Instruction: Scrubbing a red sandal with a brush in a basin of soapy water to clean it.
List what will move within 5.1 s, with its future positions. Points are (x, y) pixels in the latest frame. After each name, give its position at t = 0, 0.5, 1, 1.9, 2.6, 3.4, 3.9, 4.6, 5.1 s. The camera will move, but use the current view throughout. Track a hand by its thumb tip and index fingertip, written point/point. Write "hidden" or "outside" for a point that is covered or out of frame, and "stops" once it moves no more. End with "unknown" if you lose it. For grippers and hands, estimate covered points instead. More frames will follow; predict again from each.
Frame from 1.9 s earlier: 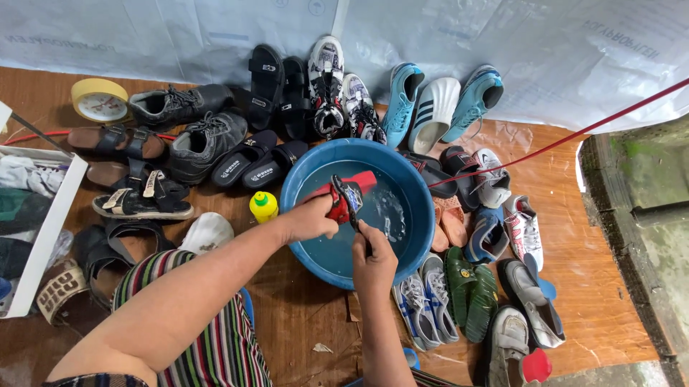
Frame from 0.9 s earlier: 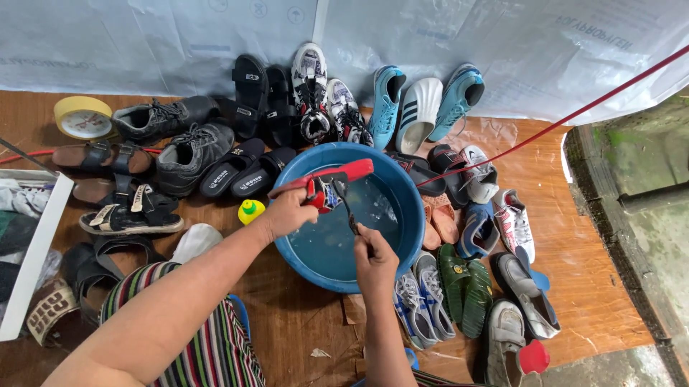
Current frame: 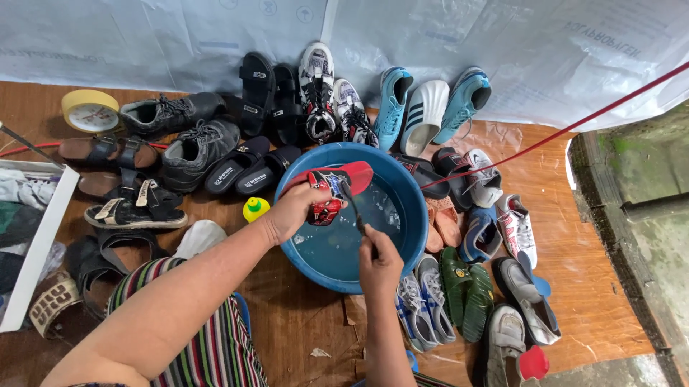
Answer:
red sandal: (329, 188) (326, 193) (328, 196) (315, 176) (314, 179) (314, 156) (303, 149) (247, 125) (325, 187)
black toothbrush: (357, 217) (349, 223) (345, 224) (343, 228) (346, 224) (386, 224) (307, 213) (317, 186) (434, 142)
yellow dish soap bottle: (256, 209) (256, 209) (256, 209) (256, 209) (256, 209) (256, 209) (256, 209) (166, 186) (386, 198)
left hand: (334, 193)/(340, 188) (313, 149)/(324, 179) (310, 166)/(349, 181) (258, 132)/(320, 148) (265, 139)/(321, 153) (269, 122)/(314, 140) (241, 118)/(313, 128) (160, 107)/(238, 101) (284, 148)/(333, 171)
right hand: (368, 238)/(367, 226) (359, 241)/(358, 226) (353, 240)/(351, 226) (354, 244)/(353, 231) (356, 242)/(356, 230) (385, 235)/(392, 215) (274, 245)/(299, 212) (291, 221)/(302, 209) (410, 216)/(430, 176)

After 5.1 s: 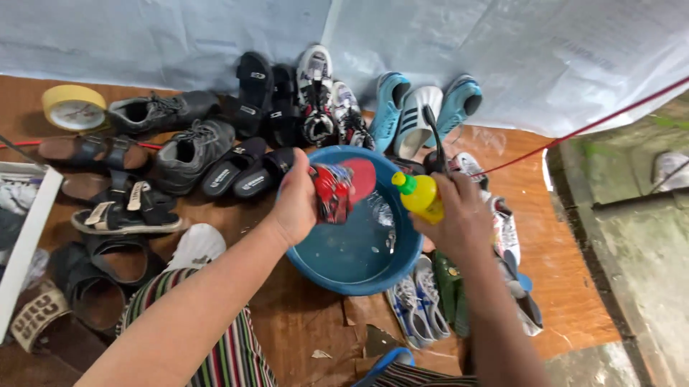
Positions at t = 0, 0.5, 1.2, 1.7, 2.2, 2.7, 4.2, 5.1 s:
red sandal: (335, 186) (386, 206) (399, 212) (400, 211) (400, 211) (401, 210) (396, 205) (283, 141)
black toothbrush: (438, 145) (438, 146) (458, 125) (453, 121) (446, 123) (441, 124) (445, 126) (293, 239)
yellow dish soap bottle: (422, 197) (532, 204) (584, 165) (596, 155) (604, 149) (600, 146) (571, 166) (267, 259)
left hand: (296, 147)/(342, 170) (361, 173)/(404, 188) (373, 191)/(395, 207) (372, 189)/(393, 202) (376, 187)/(398, 200) (375, 185)/(396, 198) (373, 183)/(393, 196) (228, 110)/(285, 115)
right hand: (413, 214)/(434, 176) (463, 218)/(452, 174) (493, 178)/(481, 148) (495, 176)/(479, 148) (508, 176)/(478, 147) (501, 171)/(474, 146) (481, 182)/(468, 154) (257, 277)/(276, 246)

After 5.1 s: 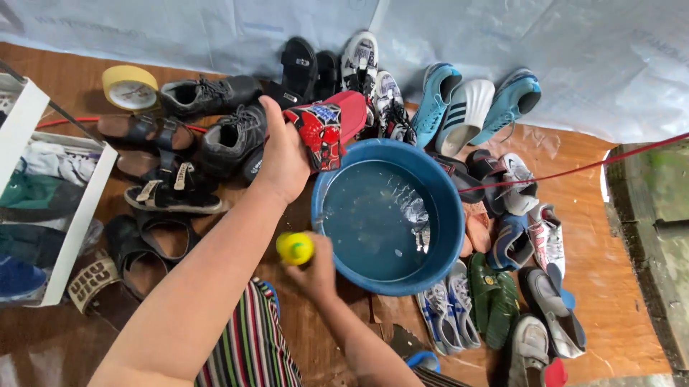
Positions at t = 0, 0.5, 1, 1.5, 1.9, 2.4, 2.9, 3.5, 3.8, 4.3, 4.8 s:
red sandal: (321, 127) (363, 161) (376, 183) (382, 186) (389, 197) (388, 198) (393, 195) (399, 197) (398, 195) (394, 192) (399, 199)
black toothbrush: (321, 228) (352, 224) (388, 219) (393, 217) (412, 219) (403, 220) (420, 224) (424, 220) (424, 220) (417, 218) (423, 220)
yellow dish soap bottle: (295, 248) (265, 237) stops
left hand: (268, 90)/(325, 99) (326, 121)/(381, 141) (350, 144)/(371, 170) (375, 150)/(389, 176) (386, 158)/(392, 178) (393, 163)/(392, 199) (416, 195)/(398, 219) (421, 224)/(401, 229) (419, 235)/(396, 233) (416, 242)/(396, 219) (414, 248)/(394, 233)
right hand: (283, 262)/(303, 233) (371, 269)/(375, 244) (388, 245)/(393, 226) (393, 254)/(398, 240) (411, 251)/(415, 241) (400, 253)/(407, 241) (417, 252)/(424, 240) (420, 252)/(427, 239) (420, 251)/(427, 241) (415, 254)/(421, 240) (421, 252)/(426, 240)

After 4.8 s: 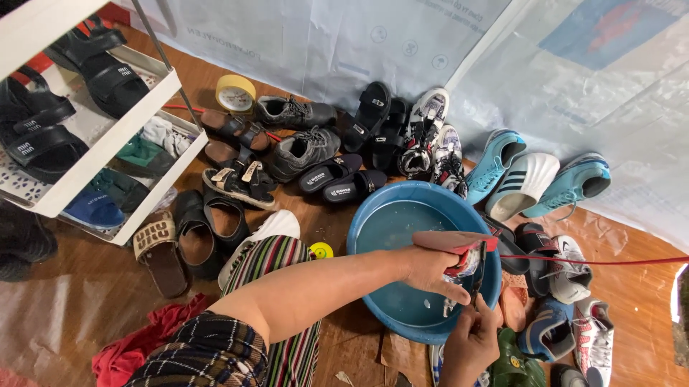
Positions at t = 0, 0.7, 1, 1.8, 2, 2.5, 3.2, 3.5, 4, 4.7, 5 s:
red sandal: (458, 247) (456, 238) (457, 239) (455, 240) (456, 238) (454, 236) (453, 241) (446, 232) (447, 245) (439, 230) (441, 231)
black toothbrush: (478, 277) (471, 278) (472, 280) (476, 276) (472, 272) (465, 275) (481, 280) (444, 275) (449, 283) (444, 276) (435, 276)
left hand: (464, 297)/(444, 282) (456, 291)/(441, 274) (448, 293)/(446, 265) (437, 269)/(436, 255) (441, 269)/(440, 256) (444, 269)/(439, 262) (435, 240)/(443, 255) (428, 203)/(463, 220) (428, 204)/(453, 238) (419, 191)/(456, 219) (417, 184)/(459, 221)
right hand: (468, 310)/(477, 300) (465, 311)/(470, 302) (464, 314)/(474, 302) (466, 312)/(476, 299) (461, 309)/(472, 297) (457, 309)/(467, 296) (469, 312)/(479, 301) (440, 308)/(448, 294) (445, 305)/(453, 293) (443, 306)/(448, 294) (434, 307)/(439, 293)

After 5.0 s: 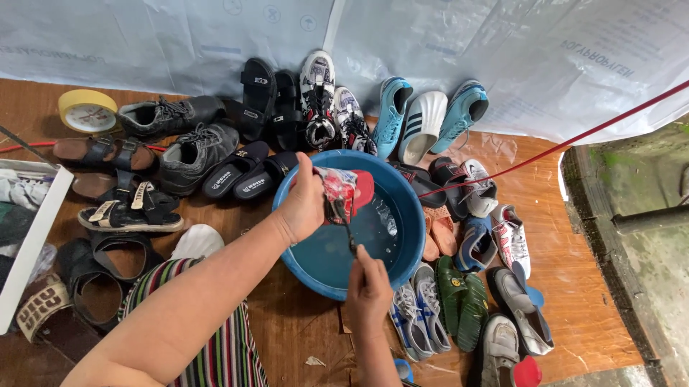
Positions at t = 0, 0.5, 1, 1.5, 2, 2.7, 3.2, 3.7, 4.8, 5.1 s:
red sandal: (340, 190) (352, 196) (337, 190) (332, 186) (332, 189) (353, 226) (355, 226) (359, 215) (361, 200) (356, 239)
black toothbrush: (350, 234) (379, 224) (350, 236) (344, 236) (350, 239) (370, 241) (374, 232) (385, 210) (424, 192) (425, 189)
left hand: (299, 151)/(356, 174) (328, 173)/(350, 189) (294, 145)/(357, 167) (280, 144)/(343, 164) (280, 141)/(343, 167) (313, 169)/(369, 195) (327, 165)/(378, 199) (341, 168)/(376, 197) (373, 222)/(359, 215) (373, 219)/(370, 215)
right hand: (357, 263)/(357, 249) (381, 257)/(385, 243) (357, 266)/(358, 251) (352, 264)/(353, 250) (359, 262)/(359, 249) (362, 255)/(369, 248) (371, 241)/(374, 237) (378, 223)/(376, 222) (394, 216)/(386, 220) (397, 211)/(394, 219)

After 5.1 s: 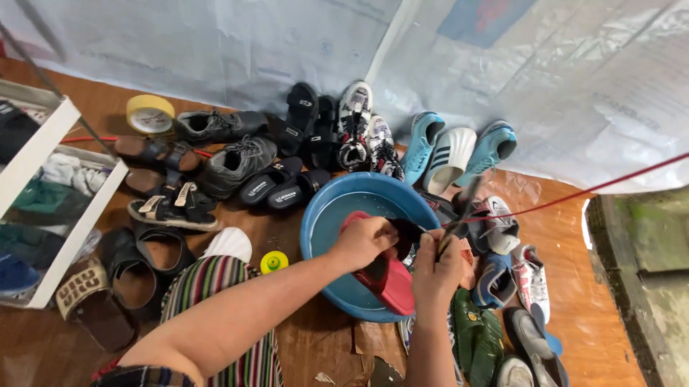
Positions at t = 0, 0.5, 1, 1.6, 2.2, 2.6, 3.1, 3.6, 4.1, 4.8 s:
red sandal: (383, 261) (401, 242) (369, 215) (375, 224) (371, 224) (371, 224) (374, 225) (379, 229) (375, 228) (383, 245)
black toothbrush: (458, 220) (418, 270) (412, 258) (395, 269) (400, 270) (389, 277) (389, 276) (405, 271) (400, 273) (389, 277)
left hand: (402, 244)/(399, 240) (391, 231)/(407, 231) (371, 241)/(393, 210) (377, 220)/(393, 213) (377, 226)/(388, 213) (373, 223)/(386, 211) (373, 225)/(389, 212) (381, 231)/(394, 218) (378, 229)/(390, 218) (364, 215)/(401, 230)
right hand: (428, 238)/(425, 245) (404, 271)/(406, 268) (403, 303)/(415, 277) (395, 310)/(399, 285) (399, 310)/(405, 286) (392, 314)/(399, 289) (390, 315)/(395, 288) (400, 312)/(410, 285) (400, 312)/(406, 288) (400, 309)/(398, 286)

